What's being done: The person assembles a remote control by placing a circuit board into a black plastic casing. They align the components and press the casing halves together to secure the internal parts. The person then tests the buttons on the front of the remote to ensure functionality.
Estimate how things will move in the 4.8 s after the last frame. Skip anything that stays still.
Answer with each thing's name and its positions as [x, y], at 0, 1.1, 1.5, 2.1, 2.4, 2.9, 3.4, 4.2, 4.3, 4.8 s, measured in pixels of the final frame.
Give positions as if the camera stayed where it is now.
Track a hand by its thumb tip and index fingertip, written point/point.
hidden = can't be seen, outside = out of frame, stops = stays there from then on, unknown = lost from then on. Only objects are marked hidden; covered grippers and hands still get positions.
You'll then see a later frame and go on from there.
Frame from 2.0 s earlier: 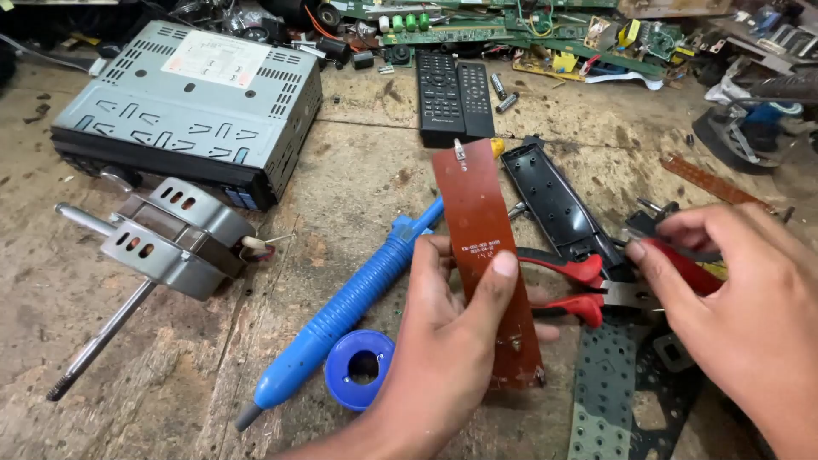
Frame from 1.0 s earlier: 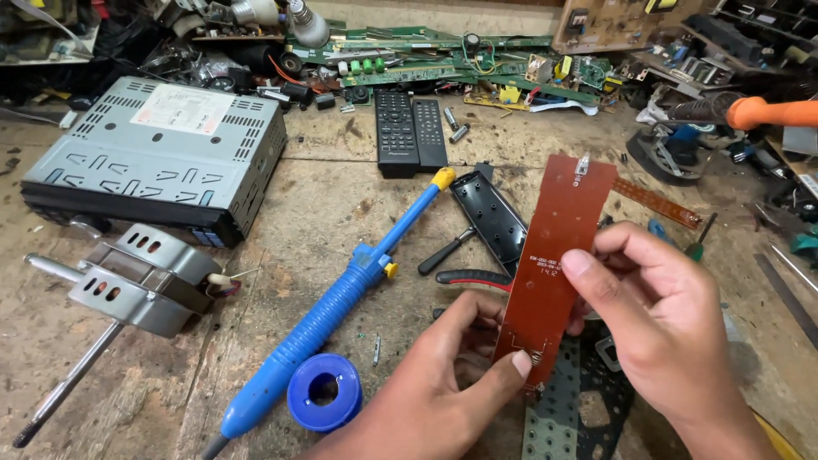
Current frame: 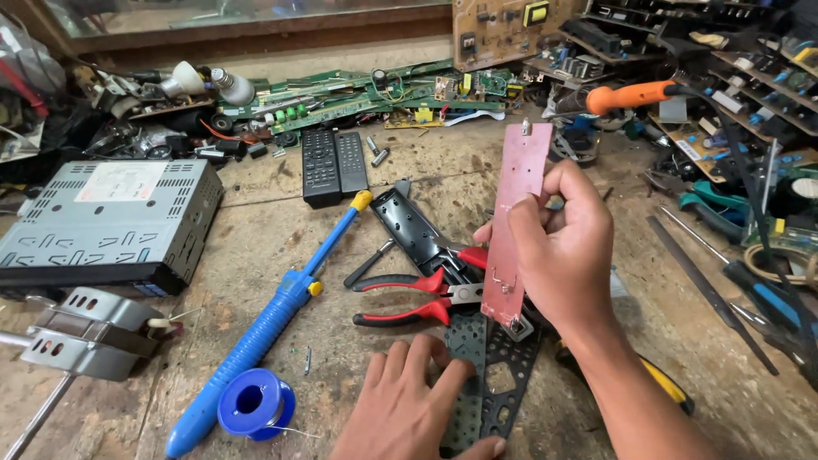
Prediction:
brown and green remote circuit board: [513, 224] [506, 241] [500, 241] [499, 248] [500, 250] [497, 258] [507, 271] stops
gray-green rubber keypad: [465, 377] [337, 364] [357, 366] [396, 404] [396, 404] [396, 404] [396, 404] [396, 404] [396, 404] [372, 366]
black remote front casing with button holes: [507, 383] [507, 383] [507, 383] [480, 386] [413, 374] [313, 391] [254, 379] [417, 441] [415, 448] outside
silver square navigation button ring: [518, 328] [518, 328] [518, 328] [518, 328] [518, 328] [518, 328] [482, 382] [489, 413] [491, 417] [498, 402]
left hand: [508, 447]/[463, 378] [296, 379]/[335, 354] [308, 398]/[364, 349] outside/[413, 410] [395, 429]/[345, 356] [282, 433]/[278, 354] [233, 416]/[228, 344] outside/[373, 401] outside/[379, 401] [308, 409]/[372, 369]
right hand: [519, 198]/[536, 217] [486, 260]/[496, 239] [488, 258]/[491, 233] [486, 255]/[491, 236] [475, 261]/[481, 239] [448, 270]/[450, 252] [473, 394]/[484, 387] [494, 430]/[490, 405] [496, 432]/[490, 409] [504, 410]/[503, 402]

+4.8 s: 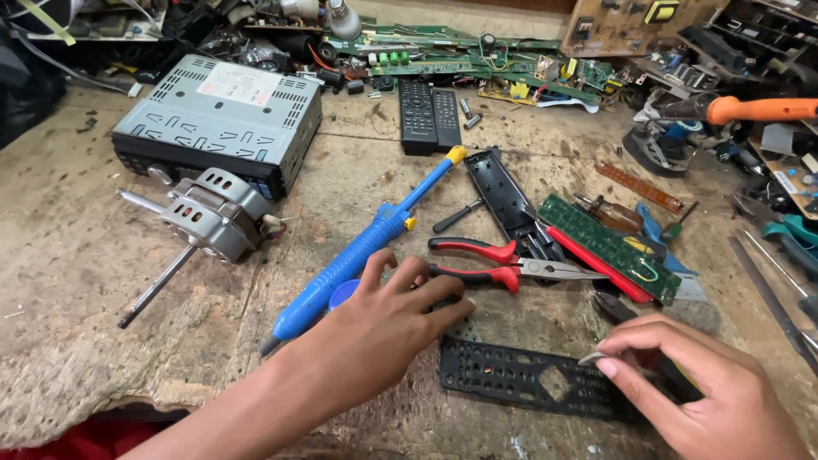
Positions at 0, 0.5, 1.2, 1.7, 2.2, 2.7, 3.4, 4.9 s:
gray-green rubber keypad: [447, 309] [477, 288] [472, 260] [481, 263] [520, 291] [520, 305] [552, 371] [530, 404]
silver square navigation button ring: [592, 359] [566, 378] [553, 394] [551, 394] [550, 397] [550, 397] [550, 397] hidden
left hand: [406, 327]/[474, 304] [451, 277]/[475, 255] [480, 286]/[437, 301] [488, 287]/[450, 303] [515, 292]/[493, 320] [512, 263]/[484, 290] [481, 362]/[496, 360] [470, 419]/[461, 368]
right hand: [606, 364]/[604, 358] [575, 372]/[566, 369] [560, 383]/[575, 398] [556, 382]/[558, 387] [558, 390]/[536, 345] [557, 387]/[549, 356] [630, 382]/[617, 371] [560, 399]/[551, 362]

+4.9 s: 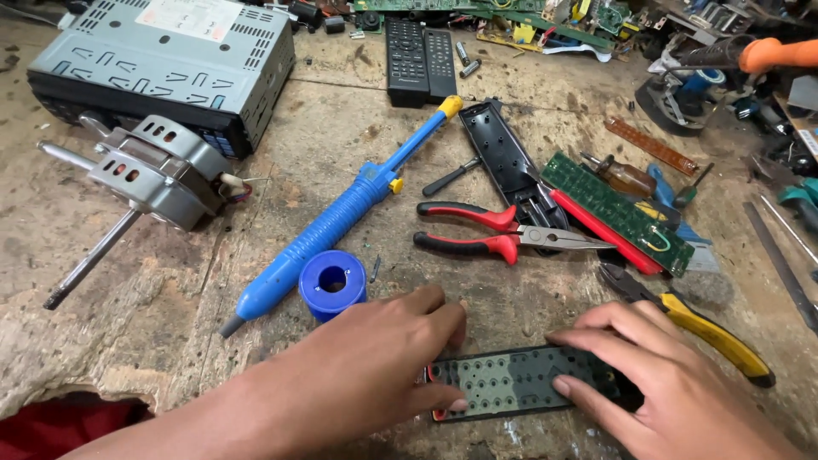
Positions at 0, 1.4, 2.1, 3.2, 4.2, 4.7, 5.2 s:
gray-green rubber keypad: [524, 382] [507, 336] [501, 280] [543, 305] [516, 292] [513, 298] [527, 276]
black remote front casing with button holes: [534, 382] [520, 343] [533, 288] [555, 313] [528, 297] [526, 300] [540, 281]
silver square navigation button ring: hidden hidden hidden hidden [564, 310] [556, 317] [566, 291]
left hand: [460, 409]/[451, 352] [477, 317]/[448, 284] [464, 256]/[435, 241] [463, 305]/[473, 298] [446, 256]/[452, 278] [433, 222]/[482, 246] [405, 200]/[462, 224]
right hand: [559, 383]/[550, 342] [538, 350]/[543, 334] [620, 331]/[607, 284] [606, 335]/[600, 316] [653, 346]/[658, 305] [664, 340]/[638, 317] [667, 319]/[646, 291]

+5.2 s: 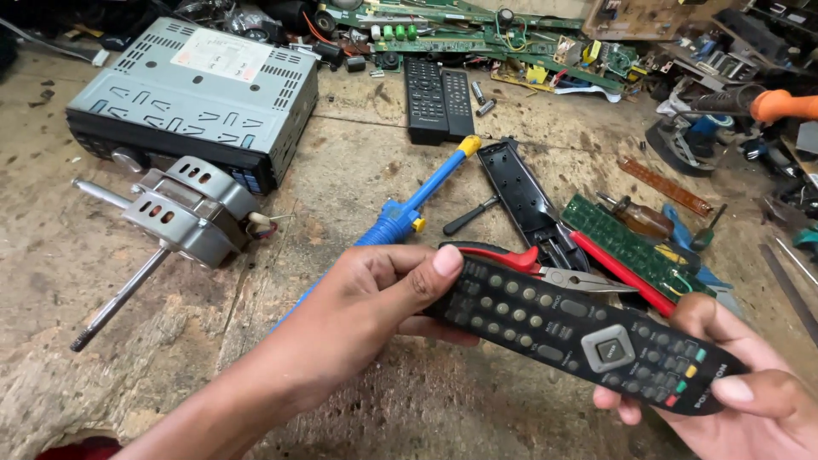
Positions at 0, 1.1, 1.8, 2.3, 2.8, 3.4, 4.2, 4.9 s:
gray-green rubber keypad: [569, 332] [564, 333] [614, 345] [614, 360] [613, 377] [616, 401] [539, 391] [523, 397]
black remote front casing with button holes: [582, 337] [582, 338] [628, 349] [630, 366] [635, 386] [632, 408] [564, 394] [541, 404]
silver square navigation button ring: [608, 348] [597, 348] [646, 357] [646, 375] [639, 395] hidden hidden hidden
left hand: [456, 260]/[503, 278] [448, 263]/[438, 285] [461, 326]/[477, 278] [462, 332]/[509, 293] [467, 361]/[491, 341] [503, 410]/[511, 383] [442, 411]/[487, 361] [493, 401]/[504, 347]
right hand: [714, 381]/[685, 347] [693, 376]/[693, 356] [738, 380]/[729, 359] [739, 393]/[732, 375] [738, 418]/[741, 404] [737, 444]/[735, 416] [647, 425]/[610, 363] [616, 281]/[594, 253]

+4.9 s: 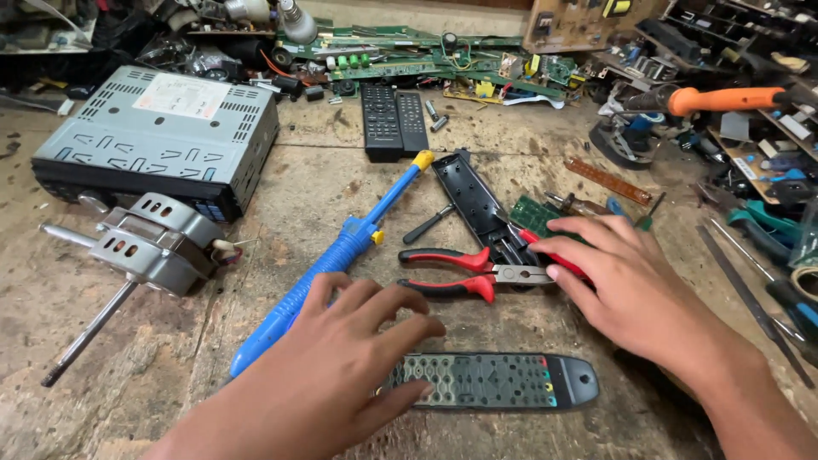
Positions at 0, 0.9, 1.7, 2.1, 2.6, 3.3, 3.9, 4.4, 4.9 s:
gray-green rubber keypad: [473, 381] [473, 381] [473, 381] [473, 381] [379, 384] hidden hidden hidden hidden
black remote front casing with button holes: [492, 381] [492, 381] [492, 381] [492, 381] [469, 409] [453, 413] [454, 415] [456, 411] [489, 378]
black remote back casing: [478, 207] [479, 209] [625, 203] [535, 364] [483, 382] [461, 385] [459, 385] [454, 386] [481, 363]
left hand: [433, 388]/[441, 338] [444, 311]/[423, 280] [406, 326]/[400, 300] [371, 425]/[378, 343] [368, 420]/[373, 351] [368, 420]/[365, 352] [376, 424]/[375, 355] [376, 426]/[374, 347] [414, 405]/[411, 357]
right hand: [552, 272]/[533, 248] [476, 236]/[505, 199] [664, 231]/[602, 200] [560, 398]/[532, 334] [509, 418]/[490, 353] [496, 422]/[478, 353] [486, 420]/[481, 362] [470, 423]/[484, 367] [508, 386]/[519, 344]

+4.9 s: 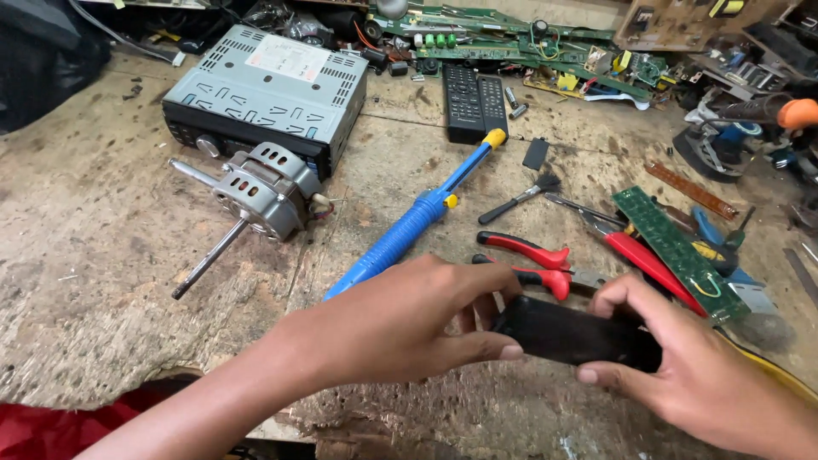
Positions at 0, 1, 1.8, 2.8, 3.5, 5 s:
brown and green remote circuit board: [680, 253] [680, 253] [680, 253] [700, 245] [582, 354] [562, 365]
black remote front casing with button holes: [571, 354] [540, 379] [602, 372] [602, 372] [602, 372] [564, 382]
black remote back casing: [575, 336] [547, 358] [728, 252] hidden [775, 301] [775, 301]
left hand: [519, 360]/[511, 319] [478, 379]/[480, 321] [491, 378]/[501, 329] [492, 384]/[499, 334] [474, 376]/[488, 308] [464, 365]/[472, 327]
right hand: [579, 368]/[593, 332] [561, 404]/[547, 338] [738, 278]/[747, 242] [744, 272]/[743, 261] [632, 349]/[605, 352] [592, 404]/[589, 369]

